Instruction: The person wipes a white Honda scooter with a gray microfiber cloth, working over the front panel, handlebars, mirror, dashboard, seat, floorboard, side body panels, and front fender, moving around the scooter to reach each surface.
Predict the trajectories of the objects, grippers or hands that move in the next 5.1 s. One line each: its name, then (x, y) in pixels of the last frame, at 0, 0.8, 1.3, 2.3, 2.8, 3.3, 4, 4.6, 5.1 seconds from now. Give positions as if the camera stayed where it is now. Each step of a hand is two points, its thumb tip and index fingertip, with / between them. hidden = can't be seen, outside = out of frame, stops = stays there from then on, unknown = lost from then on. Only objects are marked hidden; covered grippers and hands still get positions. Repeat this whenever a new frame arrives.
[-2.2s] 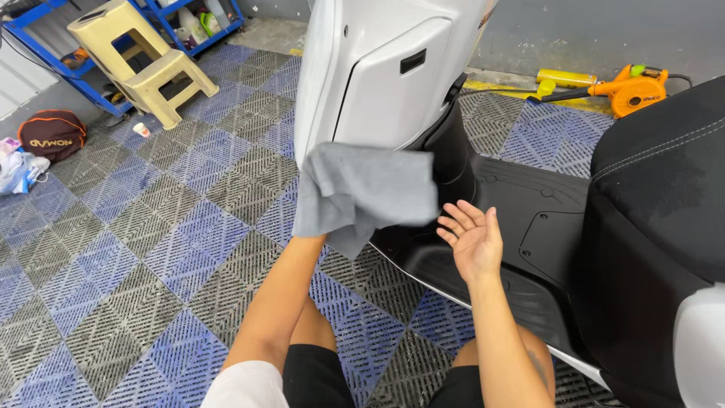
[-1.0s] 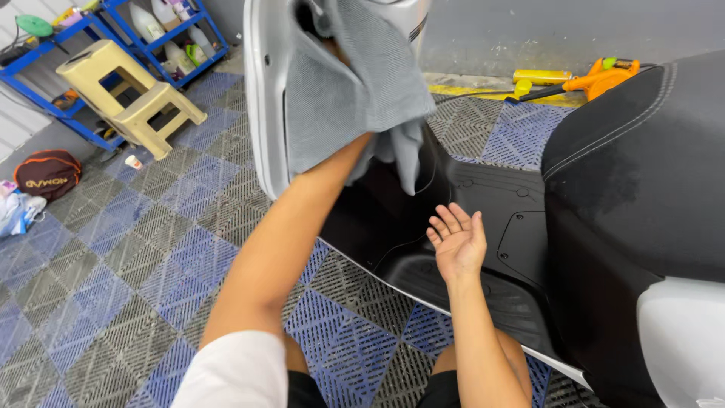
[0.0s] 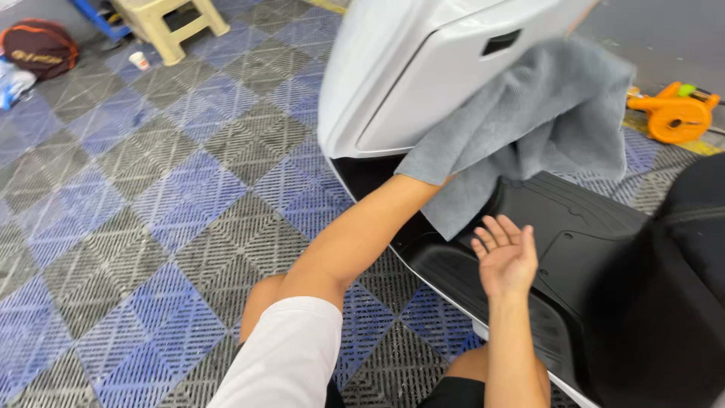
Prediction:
gray microfiber cloth: hidden hidden hidden hidden hidden hidden hidden (283, 208) outside
right hand: (531, 227)/(498, 217) (525, 229)/(495, 218) (535, 227)/(504, 213) (544, 232)/(513, 217) (531, 225)/(499, 212) (513, 227)/(483, 217) (529, 206)/(505, 192) (420, 154)/(348, 158) outside

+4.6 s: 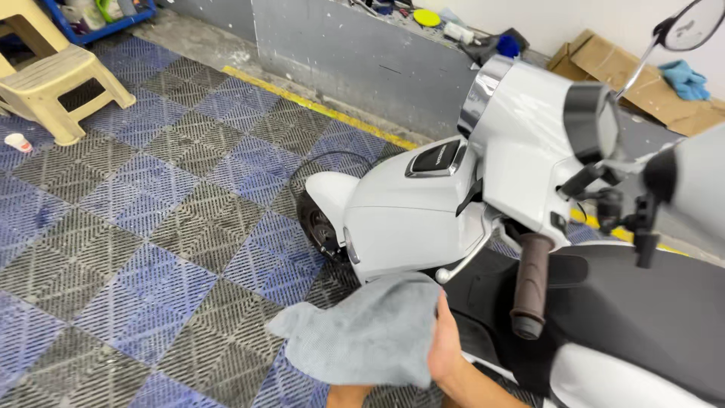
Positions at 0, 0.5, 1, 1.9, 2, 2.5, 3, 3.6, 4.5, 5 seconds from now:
gray microfiber cloth: (365, 331) (255, 256) (227, 277) (322, 15) (350, 13) (488, 38) (558, 75) (626, 163) (573, 140) (450, 212)
right hand: (439, 292)/(395, 293) (273, 247)/(273, 236) (234, 227)/(250, 222) (338, 45)/(349, 38) (367, 55)/(375, 49) (488, 46)/(486, 49) (566, 80)/(572, 94) (560, 142)/(547, 146) (553, 128)/(549, 136) (493, 100)/(489, 80)

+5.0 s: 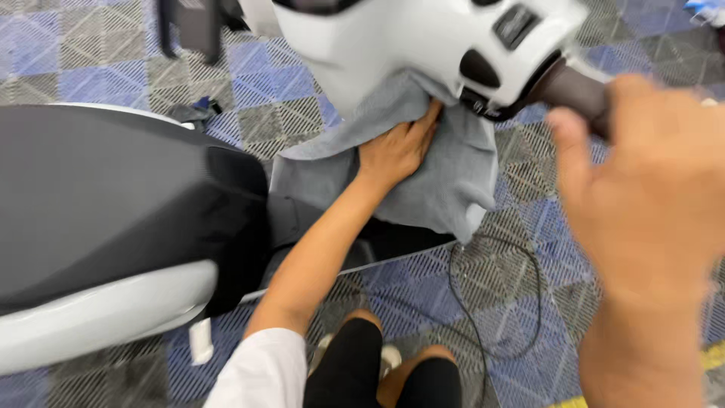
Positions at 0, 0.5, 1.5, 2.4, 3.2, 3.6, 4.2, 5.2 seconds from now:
gray microfiber cloth: (408, 159) (433, 191) (423, 203) hidden (439, 179) hidden hidden hidden
left hand: (426, 130)/(413, 100) (444, 180)/(450, 138) (462, 217)/(469, 196) unknown
right hand: (550, 131)/(609, 106) (545, 161)/(586, 159) (612, 172)/(636, 184) (466, 249)/(464, 259) (462, 288)/(463, 282) (481, 292)/(481, 285) (494, 300)/(495, 292) (499, 301)/(496, 296)

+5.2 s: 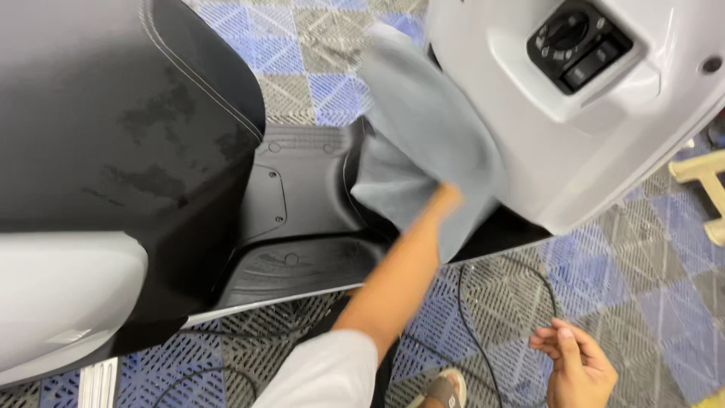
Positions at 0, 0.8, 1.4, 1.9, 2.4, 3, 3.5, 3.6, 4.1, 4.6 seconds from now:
right hand: (564, 330)/(555, 323) (551, 332)/(544, 320) (543, 326)/(538, 313) (503, 301)/(499, 288) (501, 294)/(495, 283) (525, 308)/(521, 297) (514, 313)/(511, 298) (516, 309)/(513, 296) (520, 310)/(516, 298) (495, 251)/(504, 235)

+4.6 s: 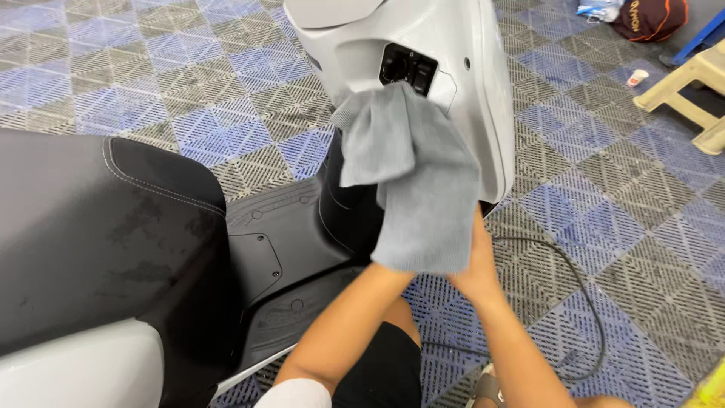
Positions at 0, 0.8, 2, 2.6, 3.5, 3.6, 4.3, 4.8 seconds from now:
gray microfiber cloth: (413, 176) (453, 223) (470, 145) outside outside outside (461, 30) outside
white scooter handlebar with dashboard and brown grips: outside outside outside hidden (272, 16) (270, 68) outside outside
right hand: (449, 241)/(454, 225) (483, 222)/(485, 200) (527, 142)/(587, 108) outside outside outside/(587, 5) (516, 57)/(498, 58) outside

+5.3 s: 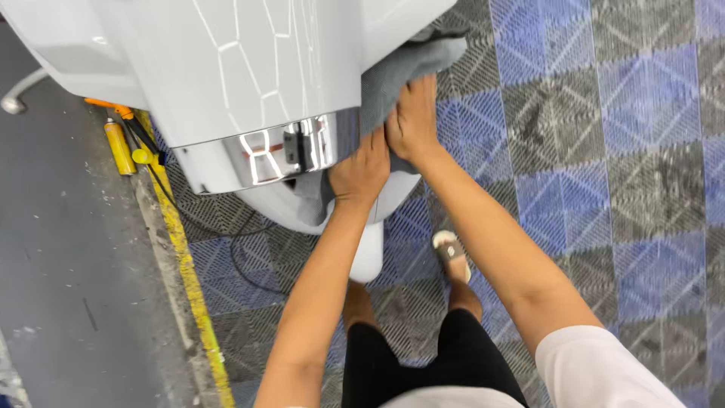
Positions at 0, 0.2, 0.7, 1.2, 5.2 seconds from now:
gray microfiber cloth: (379, 113) (364, 113) (382, 179) (327, 154) (333, 183)
left hand: (378, 135)/(372, 111) (379, 123)/(367, 100) (394, 197)/(381, 187) unknown
right hand: (390, 104)/(391, 71) (383, 87)/(379, 74) (392, 169)/(392, 152) (361, 112)/(367, 95) (345, 180)/(347, 141)

